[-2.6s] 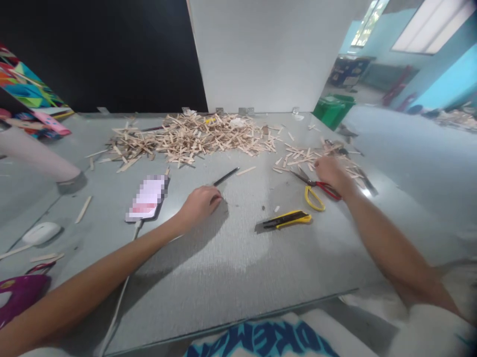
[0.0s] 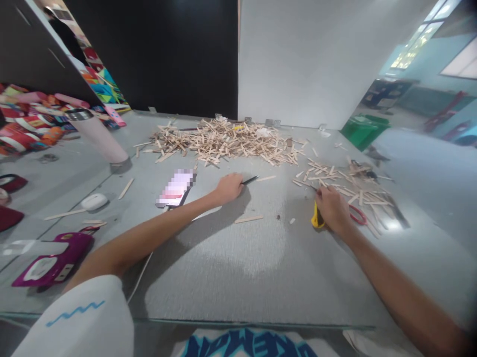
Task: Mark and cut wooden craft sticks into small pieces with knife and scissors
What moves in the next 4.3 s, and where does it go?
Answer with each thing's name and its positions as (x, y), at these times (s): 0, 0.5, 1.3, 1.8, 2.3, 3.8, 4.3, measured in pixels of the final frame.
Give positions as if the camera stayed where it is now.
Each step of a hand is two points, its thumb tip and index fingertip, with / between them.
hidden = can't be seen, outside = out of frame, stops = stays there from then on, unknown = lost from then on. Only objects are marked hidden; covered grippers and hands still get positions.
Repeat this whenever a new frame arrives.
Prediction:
black pencil: (247, 180) (271, 209) (297, 219) (287, 223) (287, 222) (300, 211) (291, 217)
wooden craft stick: (250, 219) (255, 223) (264, 230) (255, 229) (255, 231) (267, 238) (267, 234)
left hand: (248, 187)/(246, 180) (259, 219)/(257, 223) (248, 245)/(260, 239) (244, 247)/(259, 238) (243, 250)/(258, 239) (264, 255)/(266, 235) (259, 252)/(268, 240)
right hand: (318, 194)/(315, 195) (277, 217)/(266, 208) (270, 218)/(275, 222) (262, 220)/(271, 233) (261, 221)/(271, 233) (271, 205)/(278, 217) (261, 217)/(274, 228)

